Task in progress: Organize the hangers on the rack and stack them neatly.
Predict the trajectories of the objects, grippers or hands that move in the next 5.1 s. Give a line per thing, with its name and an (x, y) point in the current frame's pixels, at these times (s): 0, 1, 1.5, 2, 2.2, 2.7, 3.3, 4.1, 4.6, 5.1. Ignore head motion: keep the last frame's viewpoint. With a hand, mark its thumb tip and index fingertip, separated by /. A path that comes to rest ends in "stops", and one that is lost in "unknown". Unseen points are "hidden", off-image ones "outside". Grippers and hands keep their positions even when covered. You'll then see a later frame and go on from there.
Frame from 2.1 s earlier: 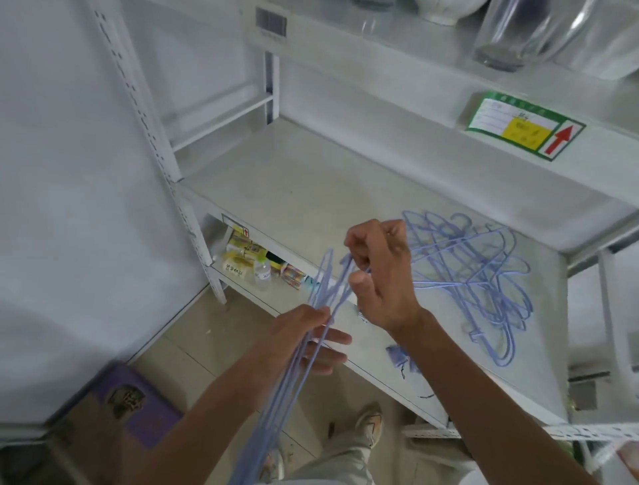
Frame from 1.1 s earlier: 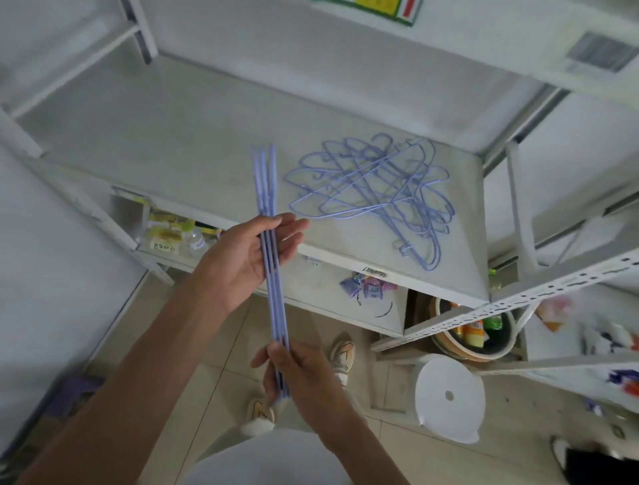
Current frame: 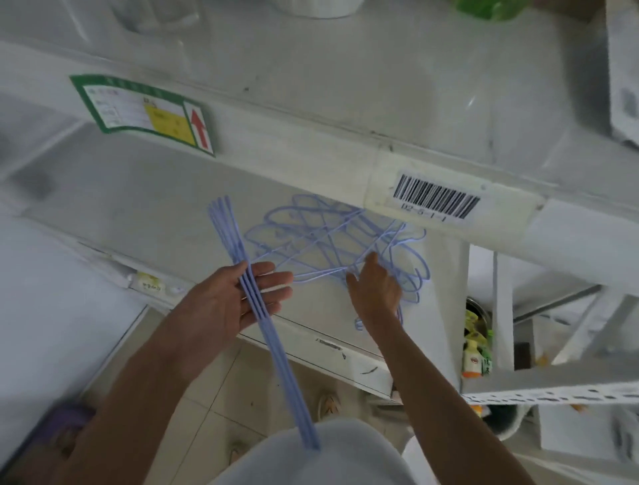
stack of blue hangers: (262, 315) (262, 307) (66, 352) (32, 473) outside outside (29, 446) (78, 464) (101, 470) (122, 438)
small bunch of blue hangers: (339, 250) (332, 261) (202, 321) outside outside (25, 455) (72, 417) (110, 457) hidden hidden
left hand: (242, 265)/(275, 269) (236, 255)/(271, 261) (21, 278)/(102, 282) (18, 392)/(92, 378) (18, 406)/(80, 383) (37, 407)/(74, 384) (43, 391)/(68, 387) (100, 384)/(125, 387) (118, 386)/(153, 388) (140, 385)/(176, 373)
right hand: (351, 268)/(368, 262) (398, 254)/(412, 262) (300, 287)/(310, 293) (105, 354)/(91, 373) (2, 380)/(19, 383) (38, 395)/(57, 388) (100, 343)/(67, 363) (119, 383)/(100, 386) (101, 428)/(133, 387) outside

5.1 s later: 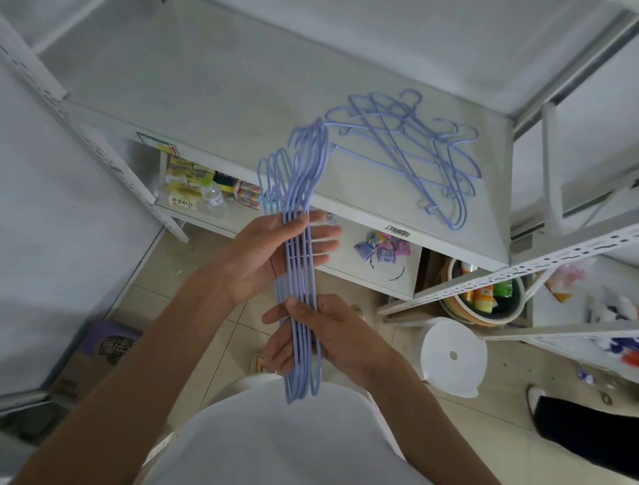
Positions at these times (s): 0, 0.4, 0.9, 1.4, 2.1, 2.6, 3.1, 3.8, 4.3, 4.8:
stack of blue hangers: (299, 265) (307, 232) (341, 216) (358, 215) (399, 224) (404, 221) (394, 211) (361, 205) (279, 240) (245, 293)
pair of blue hangers: (424, 160) (424, 160) (424, 160) (415, 162) (411, 151) (425, 140) (414, 124) (404, 135) (317, 247) hidden
left hand: (309, 222)/(324, 221) (313, 193)/(326, 193) (345, 185)/(363, 182) (360, 189)/(373, 189) (378, 187)/(397, 174) (384, 184)/(400, 173) (374, 174)/(392, 164) (340, 165)/(355, 157) (278, 205)/(282, 198) (247, 260)/(257, 251)
right hand: (289, 298)/(267, 323) (318, 300)/(304, 320) (380, 265)/(361, 266) (442, 159)/(451, 162) (439, 142)/(444, 139) (457, 110)/(451, 117) (452, 108)/(440, 116) (424, 120)/(423, 130) (297, 199)/(297, 218) (240, 264)/(242, 278)

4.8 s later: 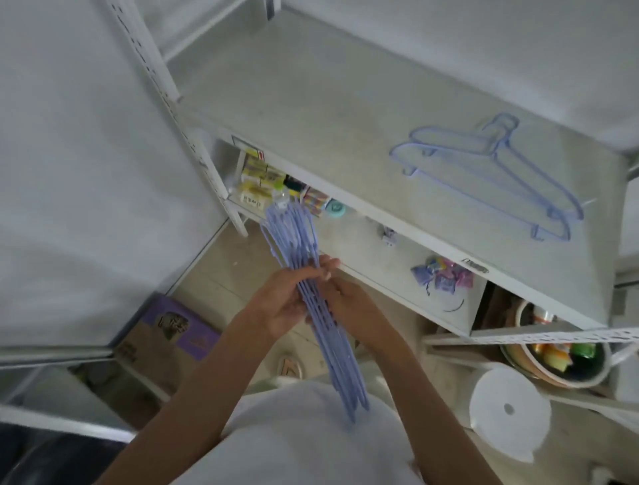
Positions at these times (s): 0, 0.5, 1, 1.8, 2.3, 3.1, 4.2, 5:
stack of blue hangers: (316, 305) (289, 285) (336, 270) (402, 268) (382, 267) (398, 262) (417, 335) (499, 211)
pair of blue hangers: (489, 175) (489, 175) (489, 175) (482, 170) (492, 161) (439, 194) hidden hidden
left hand: (323, 273)/(334, 265) (297, 241)/(305, 243) (341, 244)/(355, 235) (375, 234)/(392, 220) (364, 241)/(363, 226) (382, 220)/(386, 212) (454, 308)/(454, 290) (525, 171)/(533, 174)
right hand: (316, 275)/(312, 288) (297, 358)/(290, 369) (371, 322)/(352, 336) (506, 170)/(510, 170) (525, 157)/(528, 146) (447, 184)/(445, 192) (423, 362)/(398, 350) (488, 288)/(460, 286)

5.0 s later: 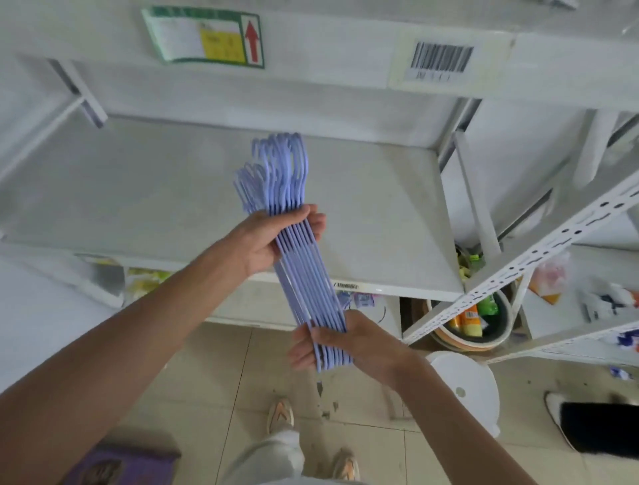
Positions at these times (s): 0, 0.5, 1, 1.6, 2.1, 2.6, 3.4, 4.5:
stack of blue hangers: (298, 255) (303, 198) (302, 198) (317, 199) (345, 202) (349, 200) (348, 194) (344, 199)
left hand: (307, 214)/(315, 214) (311, 168)/(318, 168) (307, 171)/(311, 175) (291, 189)/(282, 201) (335, 199)/(319, 188) (342, 196)/(313, 192) (329, 166)/(318, 186) (330, 176)/(328, 180)
right hand: (309, 329)/(295, 334) (305, 239)/(296, 245) (302, 241)/(293, 250) (340, 213)/(342, 226) (379, 218)/(379, 231) (373, 190)/(378, 196) (379, 176)/(384, 188) (359, 190)/(375, 188)

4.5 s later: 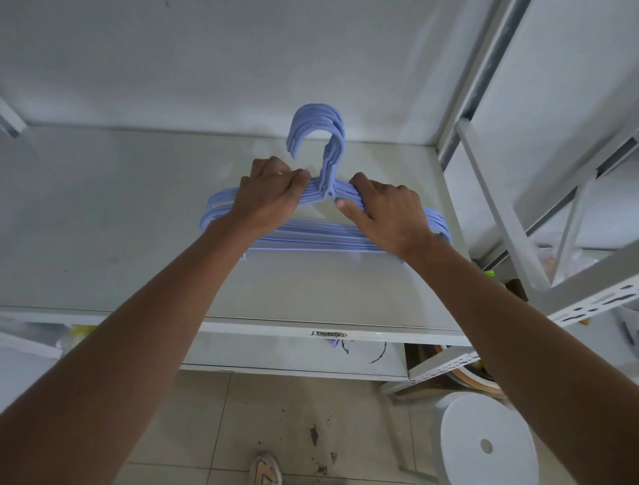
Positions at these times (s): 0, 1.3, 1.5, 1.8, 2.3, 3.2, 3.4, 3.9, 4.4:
stack of blue hangers: (323, 210) (334, 209) (331, 217) (254, 309) outside outside outside outside outside
left hand: (301, 179)/(301, 185) (305, 202)/(273, 204) (302, 218)/(263, 221) (206, 313)/(156, 353) unknown
right hand: (340, 196)/(364, 192) (385, 210)/(419, 213) (383, 216)/(416, 218) (311, 263)/(360, 264) outside outside outside outside/(15, 243) (10, 166)/(66, 176)

